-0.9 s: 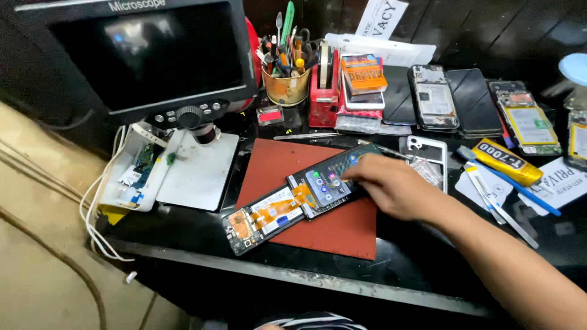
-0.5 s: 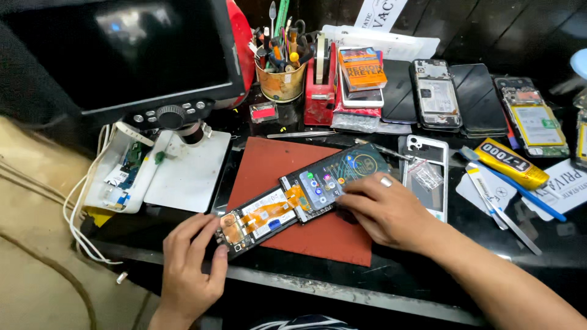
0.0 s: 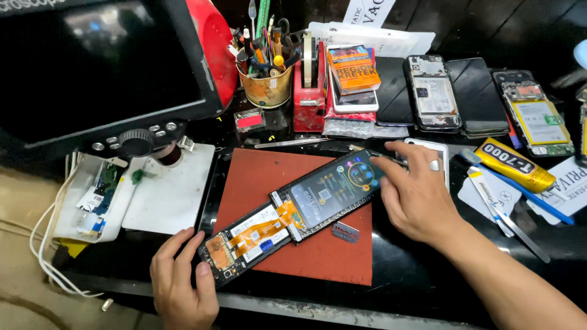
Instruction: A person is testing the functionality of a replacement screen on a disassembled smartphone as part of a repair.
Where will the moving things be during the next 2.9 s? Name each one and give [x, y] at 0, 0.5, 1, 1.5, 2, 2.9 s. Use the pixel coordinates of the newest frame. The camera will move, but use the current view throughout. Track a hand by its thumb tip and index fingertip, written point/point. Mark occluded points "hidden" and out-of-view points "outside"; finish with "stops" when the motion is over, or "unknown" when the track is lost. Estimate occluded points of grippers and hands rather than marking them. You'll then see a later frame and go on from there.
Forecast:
left hand: [201, 264]/[199, 234] [205, 262]/[202, 233] [204, 262]/[202, 234] [205, 261]/[202, 234] [206, 260]/[203, 233] [186, 268]/[182, 270]
right hand: [385, 179]/[375, 159] [355, 206]/[340, 186] [354, 202]/[347, 181] [339, 215]/[335, 189] [332, 209]/[331, 181] [340, 211]/[335, 185]

